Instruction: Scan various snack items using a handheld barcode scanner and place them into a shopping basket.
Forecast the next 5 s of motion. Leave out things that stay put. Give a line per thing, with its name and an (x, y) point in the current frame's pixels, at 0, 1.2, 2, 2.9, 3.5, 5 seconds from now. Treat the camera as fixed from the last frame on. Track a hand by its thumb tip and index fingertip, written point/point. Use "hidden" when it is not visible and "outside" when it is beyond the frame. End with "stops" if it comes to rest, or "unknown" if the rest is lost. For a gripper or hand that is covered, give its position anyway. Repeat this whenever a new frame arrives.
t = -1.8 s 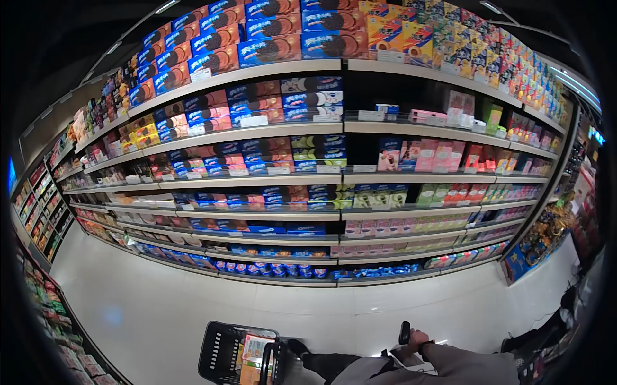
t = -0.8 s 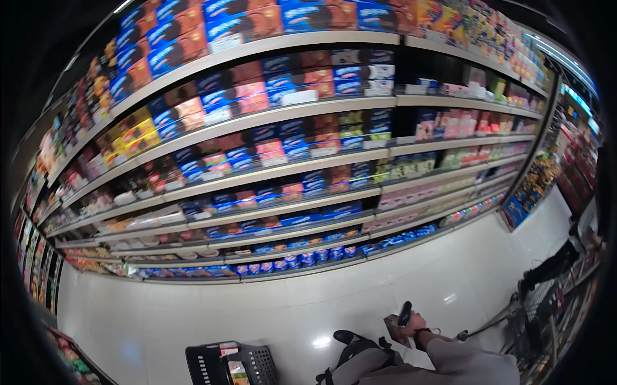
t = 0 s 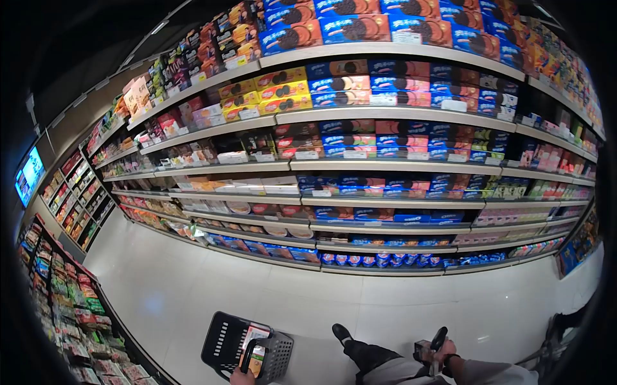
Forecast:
black handheld barcode scanner: (440, 338) (368, 309) (287, 246) (248, 216) (200, 193) (216, 193)
black wheeled shopping basket: (247, 349) (195, 304) (188, 289) (191, 220) stops
brown and white VINAI biscuit box: (424, 352) (356, 326) (256, 256) (220, 207) (195, 183) (200, 178)
orange VINAI biscuit box: (255, 367) (190, 316) (179, 297) (187, 232) hidden hidden
red and white fruit cookie box: (256, 336) (213, 306) (201, 297) hidden hidden hidden
left hand: (252, 368)/(242, 368) (216, 321)/(211, 319) (193, 323)/(190, 319) (214, 214)/(228, 219) (196, 181)/(205, 181) (192, 168)/(205, 169)
right hand: (430, 353)/(442, 341) (362, 321)/(375, 310) (272, 256)/(278, 258) (227, 217)/(236, 206) (193, 204)/(197, 193) (210, 204)/(210, 200)

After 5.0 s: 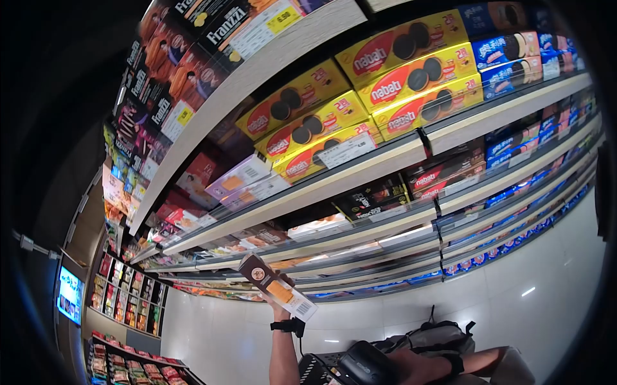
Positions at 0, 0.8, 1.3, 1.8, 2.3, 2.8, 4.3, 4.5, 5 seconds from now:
black handheld barcode scanner: (369, 364) (376, 354) (383, 351) (371, 356) (379, 351) (383, 348) (369, 375) (389, 358) (438, 324)
black wheeled shopping basket: (316, 372) (316, 372) (316, 372) (316, 372) (316, 372) (316, 372) (316, 372) outside outside
brown and white VINAI biscuit box: (278, 288) (296, 260) (305, 240) (304, 236) (305, 226) (307, 222) (306, 250) stops
left hand: (259, 281)/(277, 271) (282, 271)/(291, 260) (297, 254)/(305, 253) (297, 244)/(307, 244) (317, 228)/(288, 235) (323, 218)/(292, 228) outside outside outside
right hand: outside/(367, 379) (381, 384)/(368, 365) (387, 381)/(375, 362) (374, 384)/(366, 366) (375, 380)/(373, 362) (378, 376)/(377, 355) outside/(380, 375) (403, 361)/(402, 348) (436, 335)/(437, 324)

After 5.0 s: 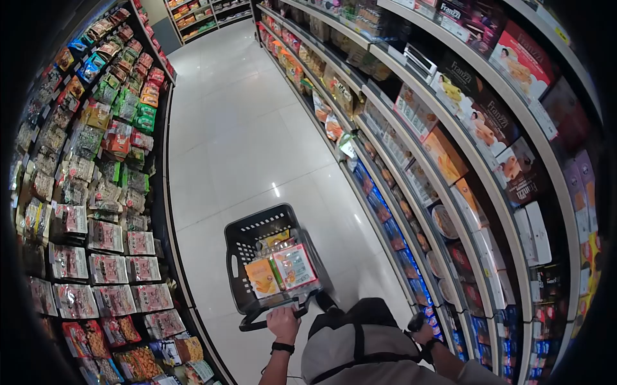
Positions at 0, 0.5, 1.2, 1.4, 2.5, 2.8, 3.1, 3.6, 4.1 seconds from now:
black handheld barcode scanner: (416, 323) (390, 288) (386, 267) (385, 320) hidden hidden (452, 255) (499, 277) (487, 314)
black wheeled shopping basket: (273, 260) (269, 192) (270, 194) (289, 191) stops
orange VINAI biscuit box: (262, 278) (258, 225) (266, 222) (268, 219) hidden hidden (436, 180) (499, 222) (496, 264)
red and white fruit cookie box: (294, 267) (290, 214) (291, 210) (290, 210) (290, 210) (290, 210) hidden hidden hidden
left hand: (296, 304)/(293, 309) (278, 282)/(274, 284) (251, 234)/(245, 233) (273, 223)/(272, 219) unknown
right hand: (406, 328)/(414, 322) (380, 295)/(386, 293) (369, 284)/(377, 285) (370, 321)/(379, 328) unknown

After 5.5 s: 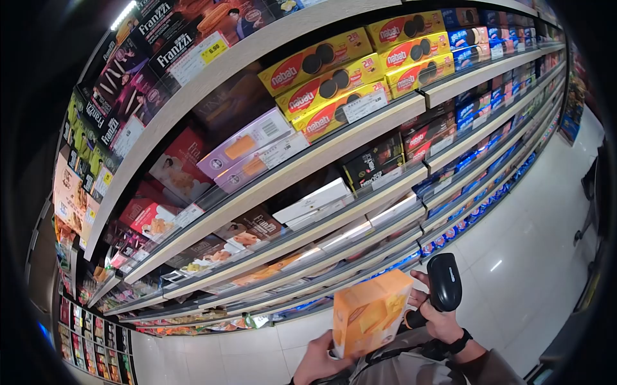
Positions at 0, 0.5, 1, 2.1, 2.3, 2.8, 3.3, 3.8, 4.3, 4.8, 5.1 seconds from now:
black handheld barcode scanner: (443, 282) (405, 297) (392, 306) (365, 356) (366, 353) (378, 297) (404, 274) (389, 277) (386, 259) (412, 263) (423, 263)
orange VINAI biscuit box: (372, 314) (341, 316) (343, 350) (272, 315) (273, 312) (344, 326) (339, 302) (344, 295) (341, 267) (292, 256) (293, 257)
left hand: (356, 349)/(344, 331) (331, 351)/(315, 321) (321, 361)/(294, 329) (252, 320)/(245, 304) (255, 320)/(247, 303) (309, 315)/(315, 321) (305, 298)/(314, 303) (307, 293)/(319, 298) (316, 288)/(321, 292) (268, 263)/(275, 265) (274, 255)/(282, 257)
right hand: (419, 304)/(421, 273) (393, 331)/(388, 302) (399, 327)/(380, 310) (380, 371)/(378, 357) (378, 369)/(376, 355) (371, 322)/(375, 295) (387, 293)/(390, 285) (379, 294)/(383, 294) (375, 271)/(377, 273) (406, 264)/(403, 269) (418, 265)/(412, 269)

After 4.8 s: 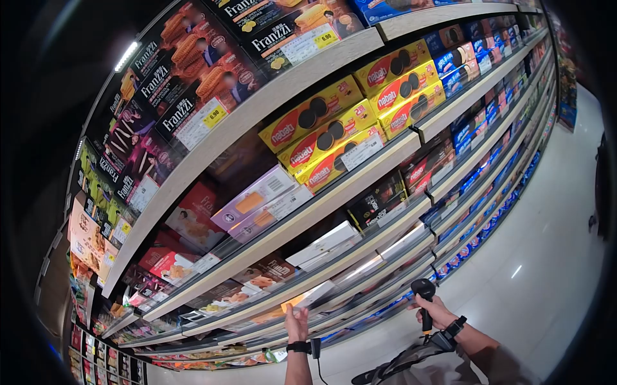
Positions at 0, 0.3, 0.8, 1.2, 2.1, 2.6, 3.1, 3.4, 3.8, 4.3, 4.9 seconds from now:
black handheld barcode scanner: (423, 291) (435, 290) (440, 295) (436, 336) (418, 347) (378, 370) (351, 379) (319, 379) (312, 376) (313, 373) outside
orange VINAI biscuit box: (308, 296) (309, 297) (319, 303) (319, 303) (319, 303) (319, 303) (319, 303) hidden hidden hidden hidden
left hand: (285, 304)/(292, 305) (290, 295)/(299, 297) (286, 300)/(299, 301) outside outside outside outside outside outside outside outside
right hand: (418, 293)/(415, 298) (429, 292)/(425, 296) (433, 298)/(431, 302) (434, 347)/(441, 338) (420, 358)/(421, 348) (382, 380)/(385, 368) outside/(360, 378) outside/(327, 378) (313, 382)/(317, 376) (315, 381)/(317, 377) outside

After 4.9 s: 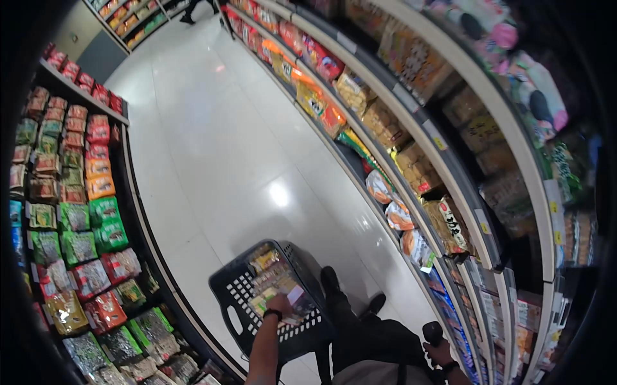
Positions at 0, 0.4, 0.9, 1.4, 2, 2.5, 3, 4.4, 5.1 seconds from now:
black handheld barcode scanner: (433, 333) (425, 314) (490, 330) (515, 362) (529, 361) (508, 347) (509, 369) outside (514, 354)
red and white fruit cookie box: (298, 300) (307, 337) (450, 370) (466, 291) (526, 354) (517, 361) (539, 325) (522, 319) (534, 354)
left hand: (292, 305)/(284, 301) (291, 361)/(274, 348) outside/(400, 366) (452, 285)/(462, 290) (494, 352)/(496, 317) (502, 377)/(534, 355) (517, 323)/(533, 317) (490, 318)/(505, 312) (486, 381)/(507, 380)
right hand: (425, 342)/(428, 342) (417, 330)/(423, 317) (471, 353)/(482, 332) (495, 384)/(512, 362) (515, 380)/(528, 353) (521, 335)/(515, 329) (496, 384)/(496, 376) outside (512, 362)/(507, 351)

